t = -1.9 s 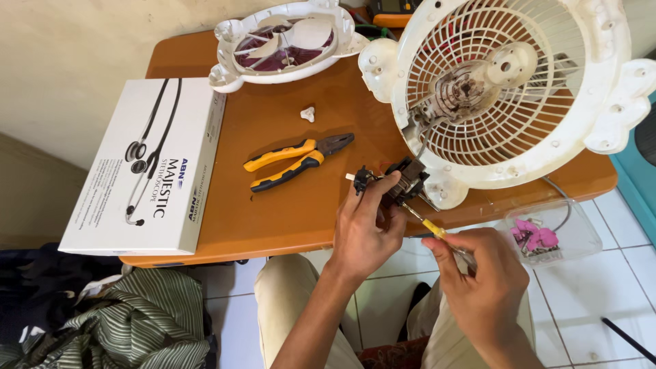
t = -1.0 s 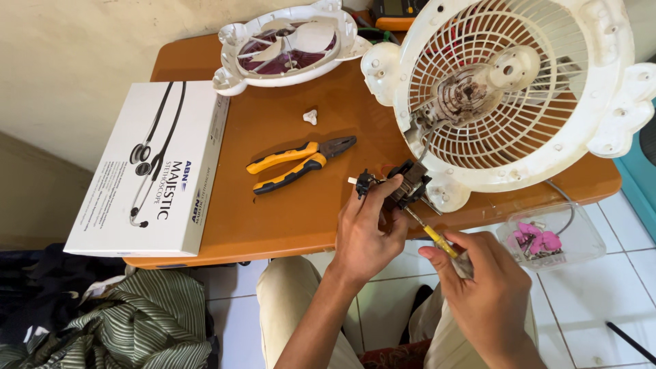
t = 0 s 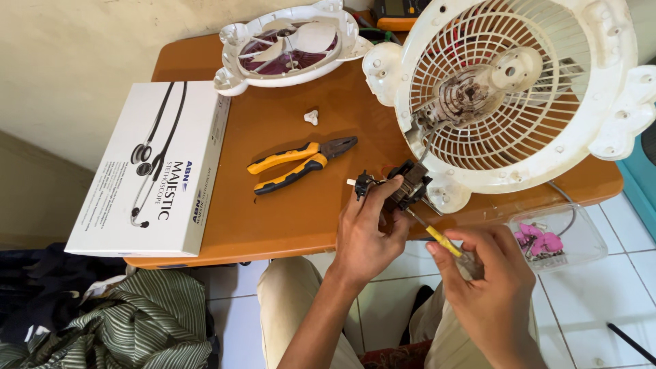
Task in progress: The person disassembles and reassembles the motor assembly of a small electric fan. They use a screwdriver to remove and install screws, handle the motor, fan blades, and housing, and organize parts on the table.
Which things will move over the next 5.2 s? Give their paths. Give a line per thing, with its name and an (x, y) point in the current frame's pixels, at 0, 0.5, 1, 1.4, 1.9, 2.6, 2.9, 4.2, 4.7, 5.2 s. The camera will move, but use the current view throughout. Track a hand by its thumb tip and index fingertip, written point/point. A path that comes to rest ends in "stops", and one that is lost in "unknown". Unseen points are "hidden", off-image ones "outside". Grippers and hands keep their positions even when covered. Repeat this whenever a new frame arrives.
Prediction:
yellow tester screwdriver: (441, 239) (438, 241) (465, 236) (448, 225) (434, 217) (422, 237) (434, 227) (456, 233) (478, 220) (495, 224)
metal rotor with shaft: hidden hidden hidden hidden hidden hidden hidden (421, 206) (435, 204) (448, 211)
black bearing bracket: (419, 191) (419, 190) (421, 190) (417, 190) (416, 190) (414, 192) (415, 194) (435, 202) (436, 195) (439, 204)
left hand: (398, 213)/(396, 178) (396, 210)/(396, 175) (395, 211)/(399, 174) (394, 211)/(396, 176) (389, 211)/(395, 177) (385, 207)/(393, 181) (394, 218)/(405, 192) (401, 211)/(402, 180) (399, 209)/(399, 173) (388, 204)/(366, 166)
right hand: (435, 246)/(452, 233) (426, 245)/(453, 245) (421, 223)/(446, 251) (406, 208)/(431, 233) (402, 213)/(417, 218) (405, 214)/(415, 224) (405, 217)/(419, 213) (428, 221)/(441, 221) (427, 219)/(453, 216) (443, 215)/(474, 227)

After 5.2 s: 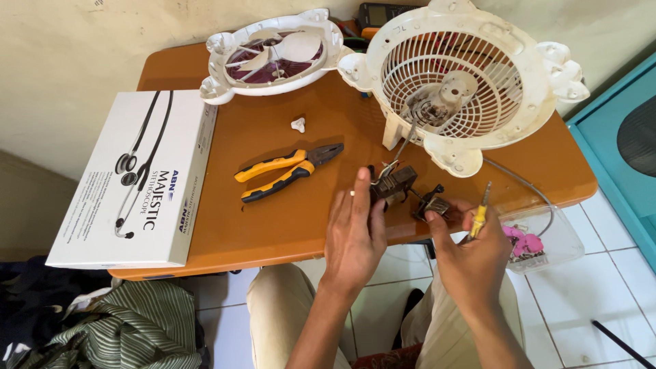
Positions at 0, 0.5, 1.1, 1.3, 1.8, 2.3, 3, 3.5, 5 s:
yellow tester screwdriver: (479, 219) (507, 235) (448, 268) (442, 268) (438, 279) (422, 274) (403, 270) (407, 271) (336, 221)
metal rotor with shaft: (436, 208) (449, 229) (396, 273) (397, 275) (392, 292) (372, 287) (364, 280) (372, 283) (323, 226)
black bearing bracket: (427, 202) (442, 221) (389, 266) (384, 269) (376, 293) (349, 287) (343, 280) (353, 281) (245, 292)
left hand: (380, 203)/(359, 165) (374, 217)/(326, 187) (392, 294)/(375, 263) (387, 311)/(374, 282) (371, 322)/(367, 308) (334, 316)/(336, 305) (337, 300)/(338, 305) (356, 318)/(351, 297) (235, 306)/(258, 313)
right hand: (432, 212)/(460, 223) (458, 231)/(485, 244) (406, 280)/(430, 284) (400, 283)/(426, 290) (395, 299)/(422, 303) (375, 296)/(406, 298) (362, 290)/(390, 293) (360, 294)/(391, 292) (299, 240)/(315, 234)

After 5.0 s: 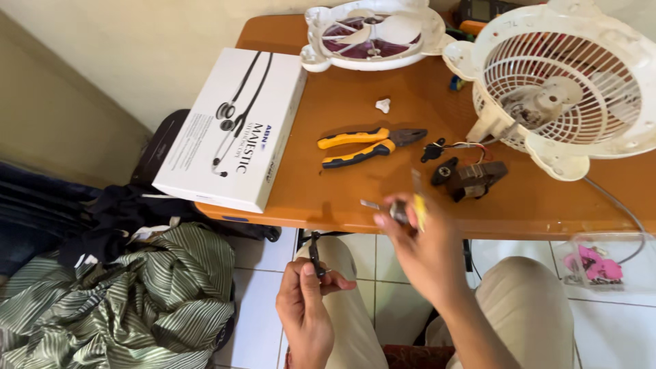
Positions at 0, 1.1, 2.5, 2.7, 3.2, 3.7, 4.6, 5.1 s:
yellow tester screwdriver: (419, 208) (441, 249) (476, 288) (481, 277) (465, 294) (483, 266) (492, 334) (518, 310)
metal rotor with shaft: (398, 211) (379, 161) stops
black bearing bracket: (316, 256) (390, 253) (418, 288) (424, 279) (415, 293) (429, 277) (439, 325) (455, 312)
long metal screws: hidden hidden (378, 307) hidden hidden hidden hidden (436, 322)
left hand: (306, 267)/(324, 279) (383, 267)/(377, 278) (400, 284)/(396, 301) (411, 296)/(411, 288) (397, 282)/(392, 302) (411, 295)/(413, 290) (421, 299)/(413, 316) (419, 316)/(434, 311)
right hand: (378, 219)/(395, 217) (393, 270)/(427, 271) (417, 304)/(463, 299) (418, 296)/(465, 292) (419, 310)/(454, 306) (437, 300)/(470, 294) (449, 351)/(483, 341) (456, 334)/(496, 324)

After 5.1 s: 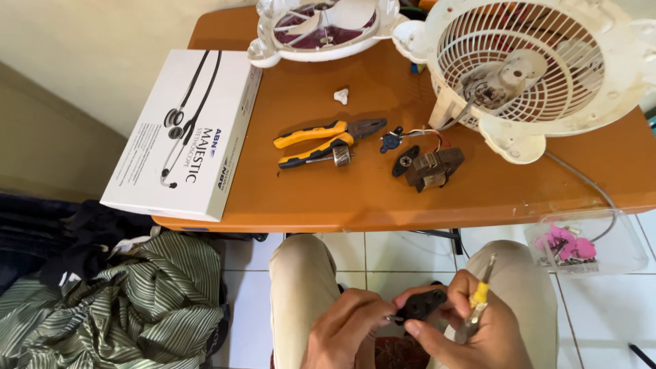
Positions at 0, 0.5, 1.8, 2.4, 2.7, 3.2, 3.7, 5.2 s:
yellow tester screwdriver: (479, 297) (481, 308) (456, 331) (438, 345) (376, 195) (425, 233) outside (484, 203)
black bearing bracket: (421, 304) (425, 311) (401, 320) (394, 330) (348, 203) (326, 180) (326, 180) (263, 185)
long metal screws: (393, 319) hidden hidden hidden (314, 293) (347, 277) hidden hidden
left hand: (377, 314)/(389, 308) (382, 332)/(387, 320) (364, 330)/(368, 314) (336, 306)/(338, 339) (305, 293)/(313, 303) (348, 281)/(346, 278) (568, 263)/(586, 240) (262, 209)/(258, 190)
right hand: (420, 328)/(458, 314) (419, 333)/(460, 322) (397, 338)/(438, 334) (373, 326)/(419, 335) (330, 216)/(356, 215) (393, 231)/(415, 254) (646, 333)/(634, 343) (341, 214)/(354, 183)

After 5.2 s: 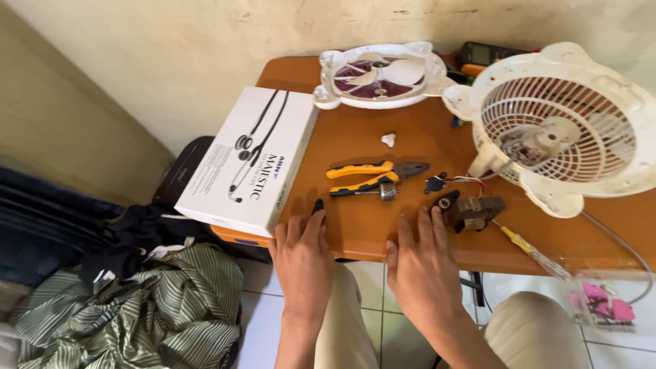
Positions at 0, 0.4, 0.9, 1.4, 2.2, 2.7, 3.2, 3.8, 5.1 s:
metal rotor with shaft: (387, 191) (387, 191) (387, 191) (387, 191) (387, 191) (387, 191) (341, 194) (303, 193) (303, 193)
black bearing bracket: (318, 208) (315, 203) (312, 208) (312, 208) (312, 208) (312, 208) (310, 200) (313, 192) (310, 199)
black bearing bracket: (445, 203) (374, 210) (382, 208) (382, 208) (382, 208) (382, 208) (354, 208) (329, 211) (333, 200)
yellow and black pliers: (378, 175) (378, 175) (377, 169) (362, 154) (286, 112) (246, 139) stops
small white plastic knob: (388, 139) (388, 139) (388, 139) (388, 139) (388, 139) (388, 139) (388, 139) (387, 137) (381, 206)
white stethoscope box: (249, 159) (249, 159) (249, 159) (249, 159) (248, 150) (245, 147) stops
left hand: (321, 229)/(319, 212) (318, 221)/(306, 202) (375, 226)/(370, 213) (362, 214)/(359, 203) (270, 193)/(228, 174) (255, 194)/(209, 177) (310, 219)/(304, 198) (309, 211)/(302, 197) (335, 213)/(327, 209)
right hand: (393, 243)/(407, 217) (348, 249)/(346, 230) (396, 177)/(381, 158) (370, 196)/(372, 181) (273, 131)/(288, 125) (271, 142)/(291, 119) (338, 202)/(349, 178) (384, 148)/(381, 130) (373, 217)/(377, 193)

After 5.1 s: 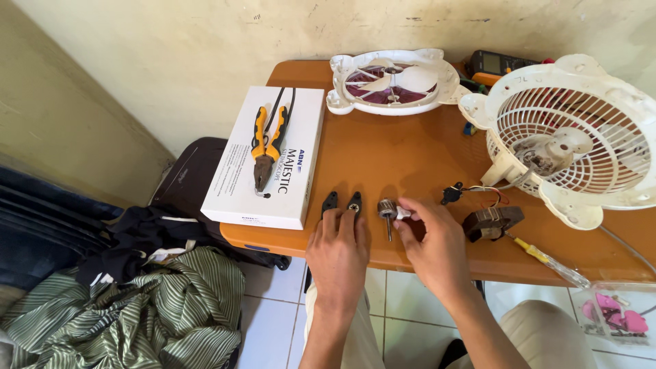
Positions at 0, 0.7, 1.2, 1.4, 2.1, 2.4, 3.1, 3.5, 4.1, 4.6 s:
metal rotor with shaft: (386, 209) (434, 202) (434, 195) (439, 190) (400, 205) (395, 217) (399, 218) (403, 210) (406, 199) (412, 200)
black bearing bracket: (355, 205) (354, 206) (354, 206) (354, 206) (354, 206) (354, 206) (359, 205) (365, 204) (356, 189) hidden
small white plastic knob: (403, 212) (416, 210) (412, 202) stops
white three-blade fan propeller: (393, 80) (408, 76) (384, 63) (388, 44) (377, 115) (369, 150) (379, 157) stops
left hand: (360, 219)/(352, 215) (389, 92)/(393, 77) (365, 80)/(367, 67) (359, 62)/(355, 57) (331, 122)/(331, 118) (330, 139)/(336, 138) (356, 185)/(358, 166) (352, 193)/(357, 182) (351, 205)/(341, 208) (378, 216)/(376, 191)
right hand: (398, 223)/(403, 199) (419, 230)/(415, 200) (399, 219)/(404, 216) (402, 212)/(405, 209) (387, 204)/(390, 198) (390, 214)/(395, 208) (395, 218)/(399, 214) (404, 221)/(407, 205) (414, 217)/(417, 201) (412, 221)/(415, 200)

